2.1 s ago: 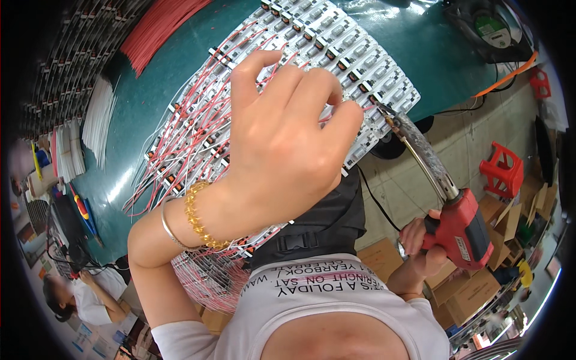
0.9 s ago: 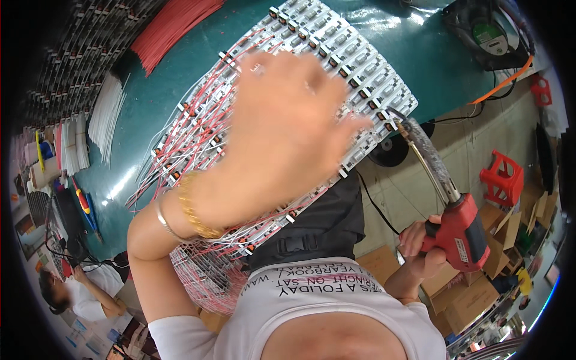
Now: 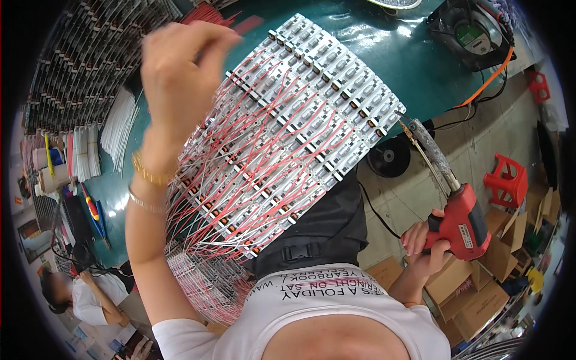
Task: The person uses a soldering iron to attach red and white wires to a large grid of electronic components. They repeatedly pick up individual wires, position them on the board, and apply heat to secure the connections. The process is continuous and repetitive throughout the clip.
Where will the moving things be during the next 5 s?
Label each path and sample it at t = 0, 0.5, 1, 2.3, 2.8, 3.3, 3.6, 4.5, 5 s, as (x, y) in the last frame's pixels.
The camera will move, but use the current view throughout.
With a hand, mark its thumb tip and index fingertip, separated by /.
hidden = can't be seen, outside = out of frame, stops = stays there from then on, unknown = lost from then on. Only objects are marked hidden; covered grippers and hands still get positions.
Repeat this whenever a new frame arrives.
red soldering gun: (460, 212) (444, 231) (437, 227) (440, 227) (440, 228) (460, 227) (512, 123) (443, 237) (443, 238)
red wire: (241, 27) (353, 139) (356, 140) (358, 136) (358, 136) (359, 135) (360, 130) (362, 146) (362, 147)
left hand: (233, 44)/(234, 40) (339, 147)/(339, 144) (340, 148)/(341, 145) (345, 142)/(342, 147) (345, 141)/(342, 146) (347, 141)/(342, 145) (347, 134)/(346, 135) (345, 151)/(347, 151) (348, 153)/(350, 151)
right hand: (448, 248)/(435, 204) (433, 273)/(425, 219) (425, 265)/(415, 226) (426, 265)/(418, 224) (428, 266)/(420, 222) (440, 264)/(437, 208) (484, 130)/(480, 108) (430, 276)/(420, 227) (424, 273)/(414, 233)

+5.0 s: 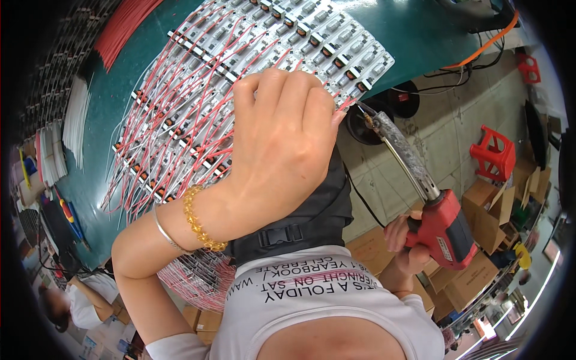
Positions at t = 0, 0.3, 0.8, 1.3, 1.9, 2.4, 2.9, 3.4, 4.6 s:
red soldering gun: (441, 217) (440, 215) (445, 217) (465, 193) (489, 143) (517, 117) (469, 96) (412, 4) (387, 6)
small bunch of white wires: hidden hidden hidden hidden hidden (84, 107) (69, 96) (162, 32) (174, 34)
left hand: (324, 114)/(327, 111) (323, 113)/(326, 110) (323, 113)/(326, 110) outside (90, 109)/(85, 110) (87, 115)/(84, 111) (70, 110)/(69, 115) (158, 43)/(156, 51) (168, 43)/(166, 52)
right hand: (420, 259)/(407, 210) (422, 255)/(406, 211) (427, 259)/(415, 201) (448, 232)/(433, 177) (462, 190)/(461, 127) (481, 190)/(488, 90) (440, 155)/(436, 81) (414, 76)/(393, 35) (392, 61)/(377, 46)

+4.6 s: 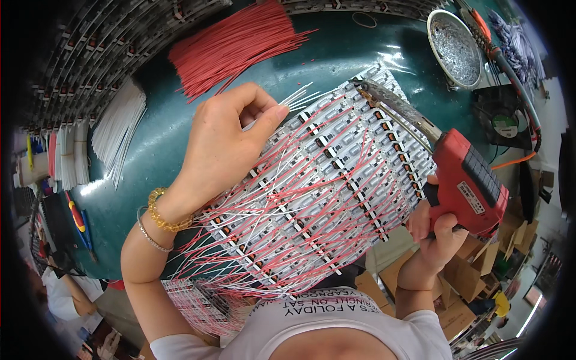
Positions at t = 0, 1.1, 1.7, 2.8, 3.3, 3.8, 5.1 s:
red soldering gun: (461, 164) (460, 173) (462, 182) (459, 190) (462, 196) (468, 201) (460, 208)
small bunch of white wires: (288, 103) (324, 107) (328, 107) (342, 117) (342, 117) (342, 120) (348, 129)
single white wire: hidden (321, 108) (325, 108) (306, 101) stops
left hand: (282, 111)/(272, 116) (333, 108)/(319, 108) (336, 106)/(323, 107) (339, 125)/(331, 130) (337, 126)/(330, 132) (336, 122)/(327, 128) (344, 136)/(336, 144)
right hand: (457, 220)/(439, 175) (458, 228)/(434, 188) (451, 233)/(438, 189) (452, 241)/(434, 200) (450, 246)/(436, 202) (459, 249)/(439, 201) (447, 258)/(433, 207)

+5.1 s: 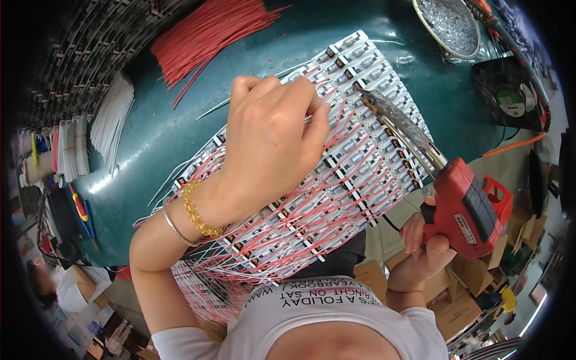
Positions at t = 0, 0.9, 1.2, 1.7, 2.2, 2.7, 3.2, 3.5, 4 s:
red soldering gun: (460, 191) (451, 194) (456, 203) (459, 204) (451, 207) (454, 211) (462, 221) (453, 216) (461, 225)
small bunch of white wires: (324, 102) (340, 107) (339, 107) (344, 110) (352, 116) (351, 115) (357, 129) stops
left hand: (321, 110)/(310, 118) (335, 117)/(326, 123) (335, 116)/(325, 122) (339, 119)/(333, 120) (346, 122)/(337, 127) (348, 124)/(335, 126) (350, 134)/(345, 136) stops
right hand: (444, 249)/(431, 190) (437, 249)/(427, 205) (433, 253)/(431, 206) (442, 256)/(432, 199) (437, 259)/(425, 210) (437, 263)/(429, 208) (446, 271)/(433, 213) (438, 266)/(427, 219) (440, 274)/(436, 216)

